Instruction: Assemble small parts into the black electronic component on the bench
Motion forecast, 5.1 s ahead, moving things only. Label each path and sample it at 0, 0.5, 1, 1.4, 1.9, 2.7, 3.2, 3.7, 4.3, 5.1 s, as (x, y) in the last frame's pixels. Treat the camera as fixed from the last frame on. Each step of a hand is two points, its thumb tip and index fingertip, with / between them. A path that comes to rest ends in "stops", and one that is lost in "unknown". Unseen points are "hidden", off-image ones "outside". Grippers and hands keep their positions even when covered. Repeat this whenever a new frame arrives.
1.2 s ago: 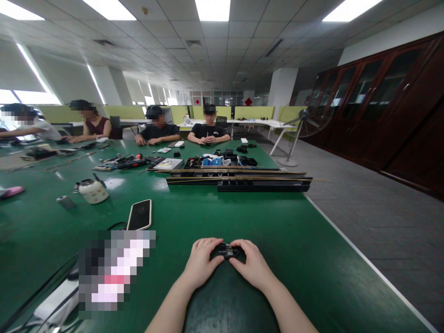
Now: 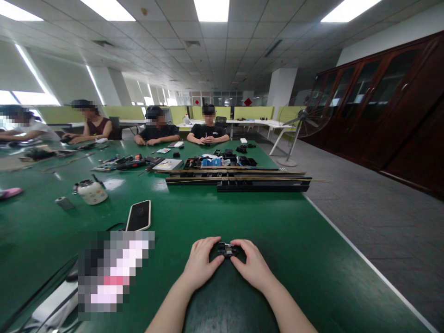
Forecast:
small circuit board part: (228, 248) (228, 247) (227, 246) (227, 248) (228, 247) (226, 247) (228, 249) (230, 248) (238, 241) (245, 235)
right hand: (235, 257)/(230, 245) (235, 257)/(231, 245) (235, 254)/(231, 244) (235, 254)/(231, 245) (235, 255)/(230, 245) (234, 254)/(230, 246) (232, 259)/(228, 252) (233, 255)/(231, 248) (238, 244)/(238, 239) (247, 237)/(246, 231)

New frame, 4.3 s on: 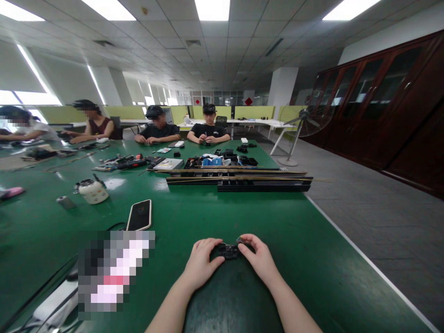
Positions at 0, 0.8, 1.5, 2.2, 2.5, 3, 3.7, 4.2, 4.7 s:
small circuit board part: (239, 240) (246, 235) (247, 234) (246, 233) (245, 234) (238, 240) (229, 249) stops
right hand: (239, 245)/(239, 239) (248, 237)/(247, 231) (249, 237)/(249, 230) (248, 237)/(248, 232) (246, 238)/(246, 232) (239, 245)/(239, 237) (232, 260)/(228, 252) (235, 261)/(230, 246) (234, 260)/(230, 246)

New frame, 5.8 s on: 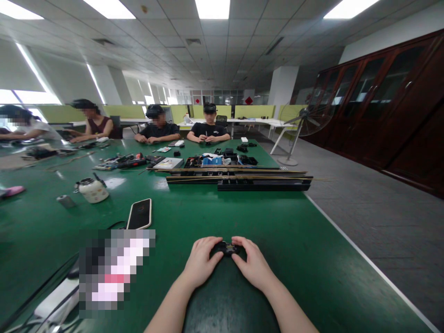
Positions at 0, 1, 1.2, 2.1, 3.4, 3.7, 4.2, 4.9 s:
small circuit board part: (230, 247) (229, 247) (229, 247) (228, 244) (230, 247) (233, 246) (239, 239) (246, 233)
right hand: (235, 255)/(231, 240) (239, 243)/(234, 239) (240, 242)/(235, 238) (239, 243)/(235, 239) (232, 256)/(229, 250) (236, 250)/(233, 245) (240, 243)/(239, 236) (248, 236)/(247, 230)

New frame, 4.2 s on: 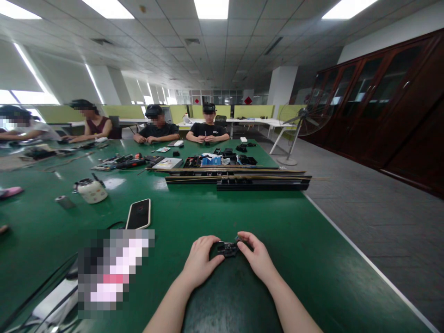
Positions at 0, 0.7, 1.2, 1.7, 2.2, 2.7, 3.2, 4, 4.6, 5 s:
small circuit board part: (237, 239) (244, 232) (246, 231) (248, 230) (250, 230) (251, 229) (252, 229) (243, 234) (231, 247) (229, 249)
right hand: (238, 243)/(237, 235) (246, 235)/(245, 229) (249, 233)/(248, 228) (251, 233)/(249, 228) (253, 231)/(251, 227) (255, 231)/(253, 227) (255, 231)/(254, 227) (244, 237)/(244, 232) (233, 252)/(229, 246) (232, 256)/(228, 251)

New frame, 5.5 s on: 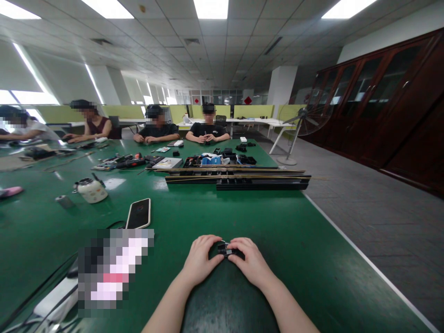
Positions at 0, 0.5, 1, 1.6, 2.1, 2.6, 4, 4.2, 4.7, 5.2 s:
small circuit board part: (228, 248) (228, 248) (227, 246) (226, 251) (223, 250) (226, 245) (226, 248) (228, 249) (234, 242) (241, 235)
right hand: (231, 257)/(226, 250) (230, 257)/(226, 249) (234, 258)/(229, 238) (231, 259)/(228, 243) (231, 257)/(227, 246) (233, 250)/(230, 241) (230, 257)/(228, 251) (230, 256)/(228, 252) (236, 244)/(234, 241) (242, 235)/(242, 231)

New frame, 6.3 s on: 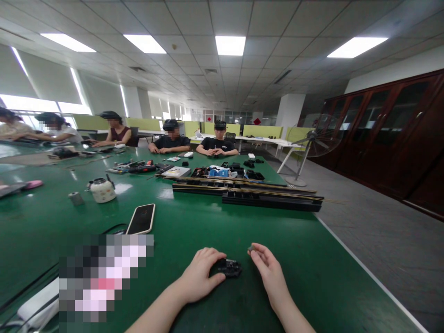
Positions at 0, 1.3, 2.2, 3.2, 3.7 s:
small circuit board part: (250, 250) (231, 266) stops
left hand: (222, 278)/(228, 259) (224, 279)/(226, 261) (224, 275)/(227, 257) (221, 268)/(226, 255) (221, 266)/(226, 255)
right hand: (251, 250)/(251, 246) (234, 275)/(230, 269) (237, 280)/(232, 260) (239, 273)/(234, 258) (240, 272)/(235, 260)

